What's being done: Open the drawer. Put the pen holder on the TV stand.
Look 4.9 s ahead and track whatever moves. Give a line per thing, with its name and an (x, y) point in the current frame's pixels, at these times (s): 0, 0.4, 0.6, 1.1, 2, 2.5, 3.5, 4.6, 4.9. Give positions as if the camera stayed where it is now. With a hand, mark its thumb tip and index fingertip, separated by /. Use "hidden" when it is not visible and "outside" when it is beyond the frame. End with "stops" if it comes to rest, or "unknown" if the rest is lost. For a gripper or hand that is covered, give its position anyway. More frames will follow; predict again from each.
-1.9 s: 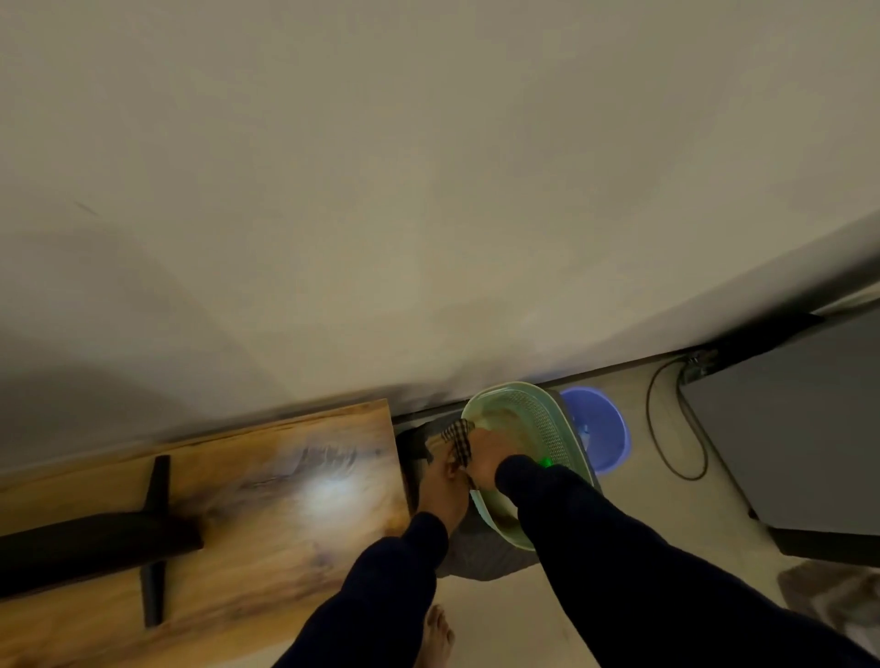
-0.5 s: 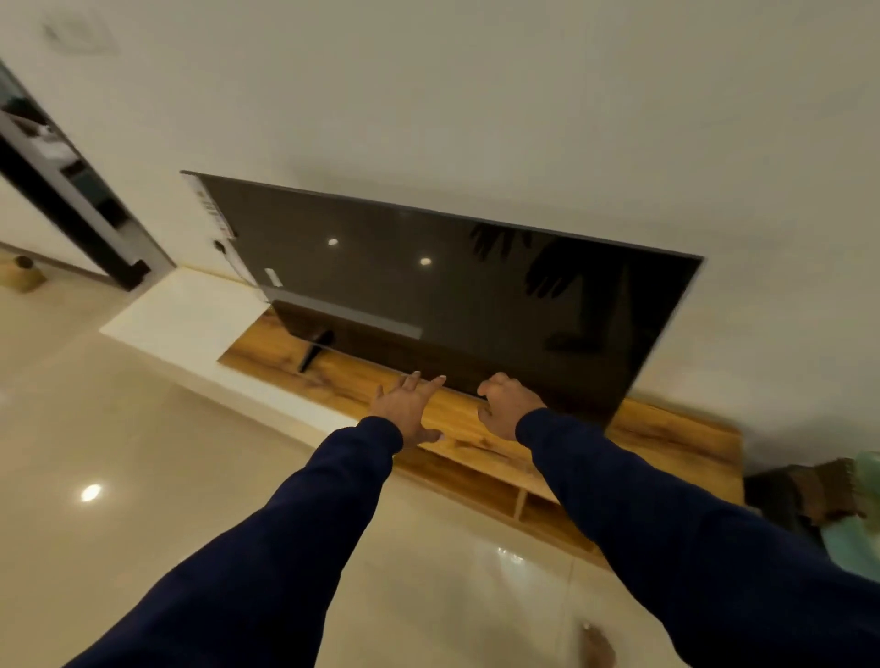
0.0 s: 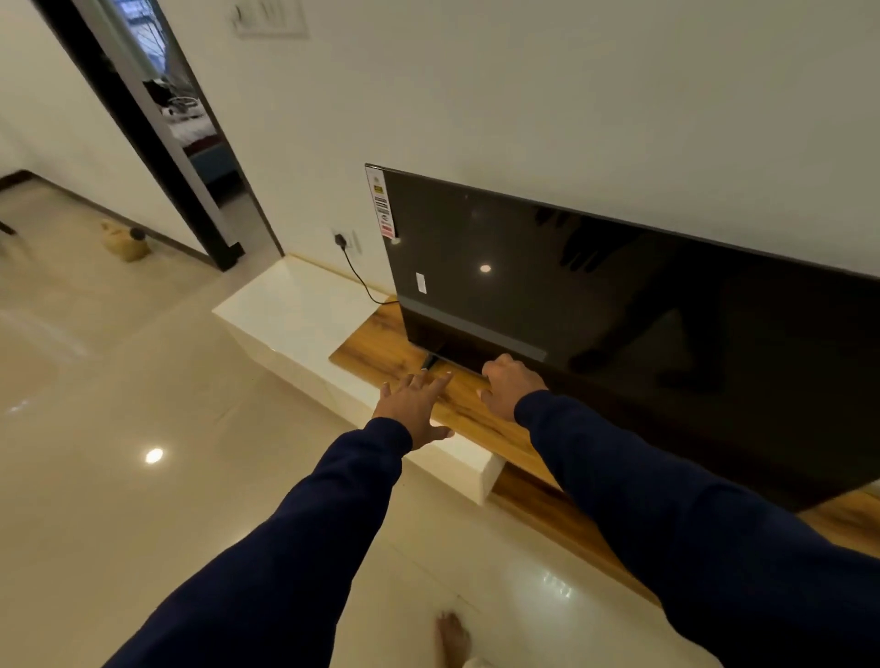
white drawer: (437, 461) (437, 461) (437, 461) (437, 461) (407, 429) (404, 444) (377, 450) (366, 480) (366, 480)
left hand: (451, 432)/(446, 372) (385, 380)/(392, 334) (364, 358)/(378, 318) (342, 378)/(339, 379) (370, 432)/(388, 431) (364, 461)/(365, 462) (352, 457)/(355, 450) (315, 515)/(329, 491) (369, 491)/(371, 471)
right hand: (480, 391)/(486, 376) (413, 347)/(425, 338) (402, 343)/(416, 334) (389, 383)/(385, 396) (433, 472)/(428, 460) (400, 476)/(400, 481) (365, 467)/(375, 467) (318, 507)/(347, 500) (392, 502)/(403, 510)

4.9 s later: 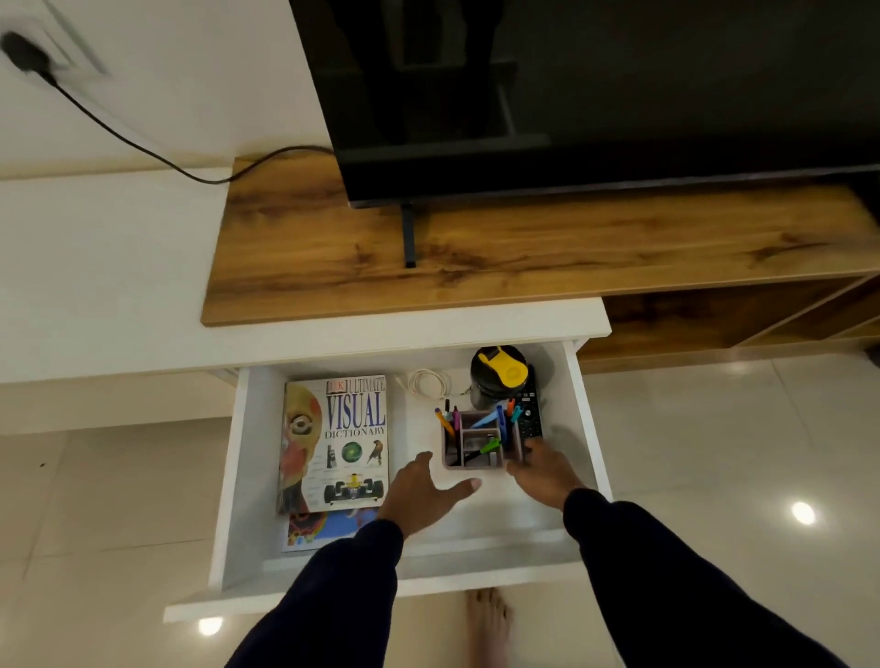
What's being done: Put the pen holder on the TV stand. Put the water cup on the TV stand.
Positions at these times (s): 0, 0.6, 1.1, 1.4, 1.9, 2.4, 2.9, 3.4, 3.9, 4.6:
mauve pen holder with pens: (480, 439) (462, 453) (326, 349) (201, 252) (162, 243) (178, 263) (161, 265) stops
dark water bottle with yellow lid: (499, 375) (499, 375) (499, 375) (499, 375) (499, 375) (499, 375) (499, 375) (494, 372) (511, 382) outside
left hand: (480, 479)/(430, 448) (474, 480)/(459, 453) (286, 348)/(276, 347) (113, 228)/(103, 214) (68, 211)/(44, 191) (79, 239)/(75, 225) (279, 294)/(264, 252) (484, 387)/(475, 276) (460, 392)/(473, 282) (734, 275)/(766, 190)
right hand: (502, 464)/(514, 461) (479, 468)/(477, 458) (348, 349)/(344, 347) (203, 245)/(207, 253) (137, 228)/(157, 233) (138, 235)/(165, 234) (336, 320)/(342, 340) (475, 383)/(520, 360) (490, 400)/(531, 363) outside

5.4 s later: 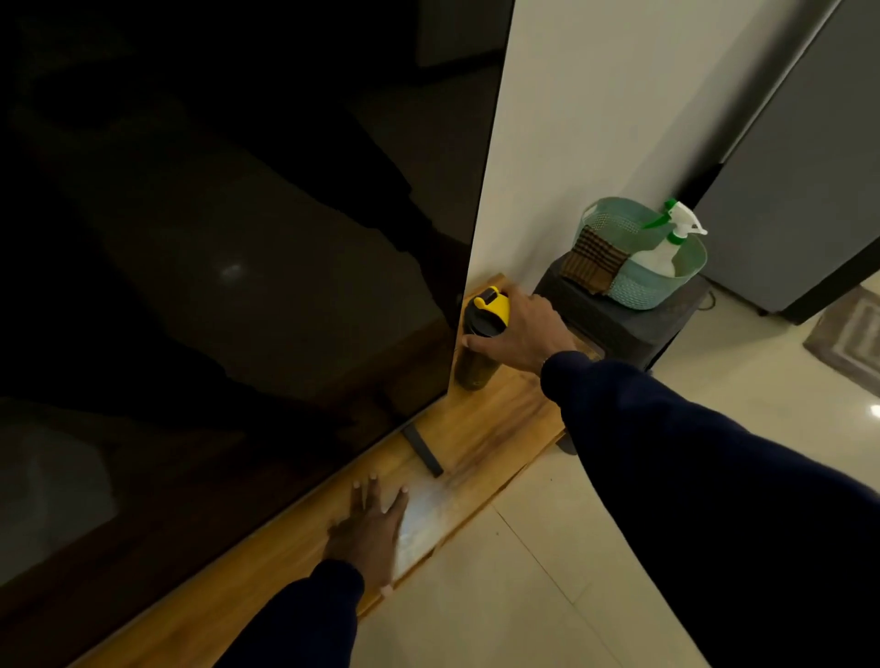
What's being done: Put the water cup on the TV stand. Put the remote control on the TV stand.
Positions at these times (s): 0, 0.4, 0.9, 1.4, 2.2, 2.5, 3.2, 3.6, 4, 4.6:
left hand: (395, 576)/(401, 483) (390, 583)/(401, 483) (335, 666)/(349, 552) outside outside outside outside outside outside outside
right hand: (468, 336)/(504, 297) (457, 335)/(496, 295) (480, 347)/(520, 331) outside outside outside outside outside outside/(147, 666) outside/(143, 659)

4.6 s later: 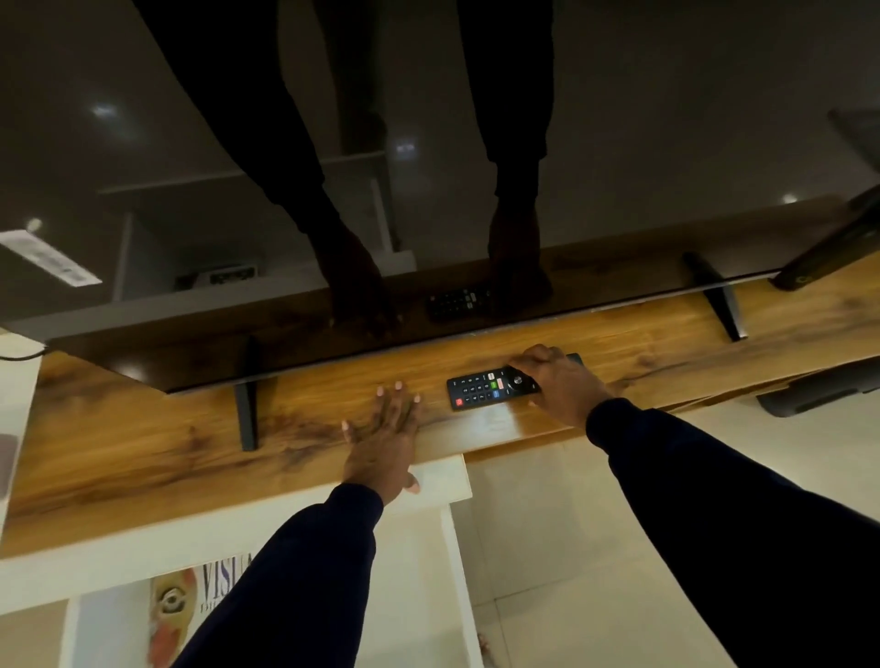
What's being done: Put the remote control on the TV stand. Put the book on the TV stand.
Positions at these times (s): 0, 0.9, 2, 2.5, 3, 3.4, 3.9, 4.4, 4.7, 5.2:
black remote control: (512, 381) (444, 411) stops
Visual Dictionary book: (193, 601) (193, 601) (226, 612) (233, 619) outside outside outside outside outside outside
left hand: (418, 483)/(414, 393) outside/(152, 624) (201, 613)/(169, 599) (199, 613)/(186, 602) outside/(135, 667) outside outside outside outside outside
right hand: (533, 397)/(509, 355) (241, 632)/(263, 613) (259, 603)/(274, 596) (273, 599)/(279, 592) (250, 619)/(244, 641) (177, 610)/outside outside outside outside outside

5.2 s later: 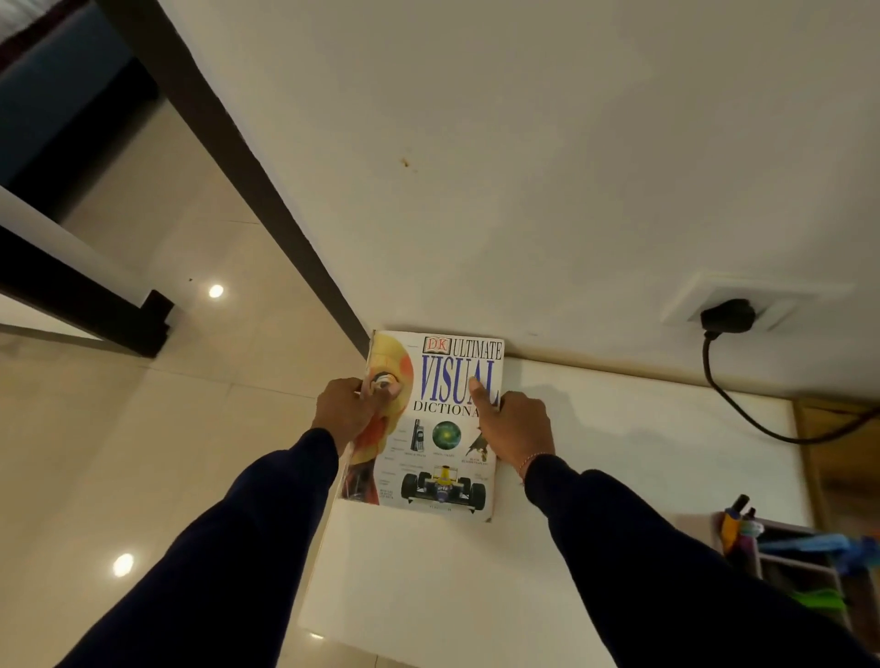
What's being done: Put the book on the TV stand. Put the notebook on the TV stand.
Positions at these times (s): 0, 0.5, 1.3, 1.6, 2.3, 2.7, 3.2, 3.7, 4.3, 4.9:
Visual Dictionary book: (428, 423) (425, 415) (420, 404) stops
colorful illustrated notebook: outside outside outside outside outside outside outside outside (600, 482) (594, 480)
left hand: (394, 385)/(373, 412) (404, 426)/(386, 418) outside outside outside outside outside (593, 614)/outside (551, 481)/(531, 476) (556, 486)/(515, 451)
right hand: (473, 382)/(485, 422) (497, 456)/(509, 485) outside outside outside outside outside (807, 661)/(812, 651) (616, 492)/(685, 457) (603, 512)/(626, 464)

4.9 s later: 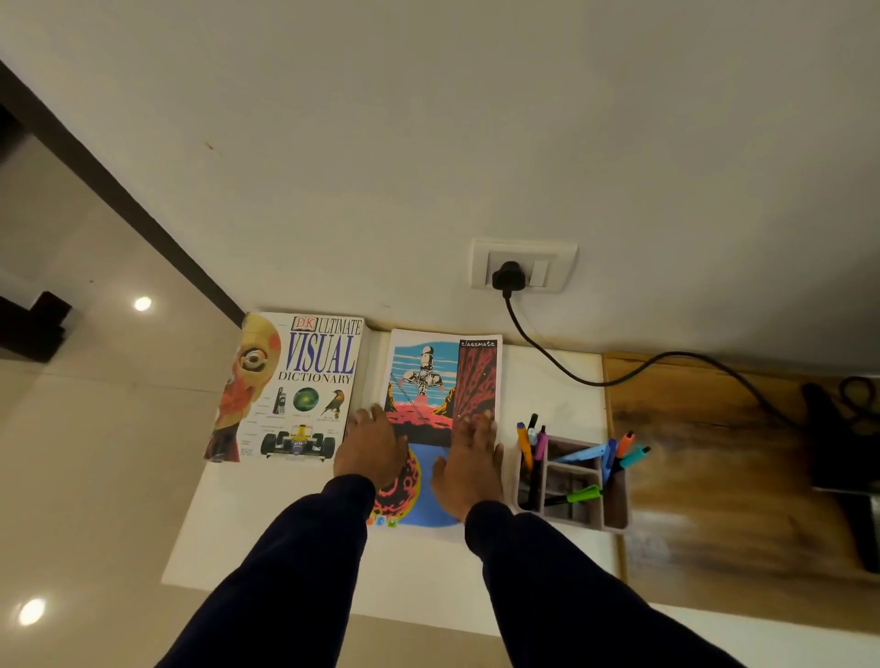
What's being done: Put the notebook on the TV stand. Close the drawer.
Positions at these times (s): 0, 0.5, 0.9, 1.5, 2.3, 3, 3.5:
left hand: (404, 435)/(373, 410) (469, 489)/(438, 442) outside/(599, 663) outside outside outside (800, 652)/outside
right hand: (440, 453)/(465, 413) (487, 540)/(469, 502) outside outside outside outside outside

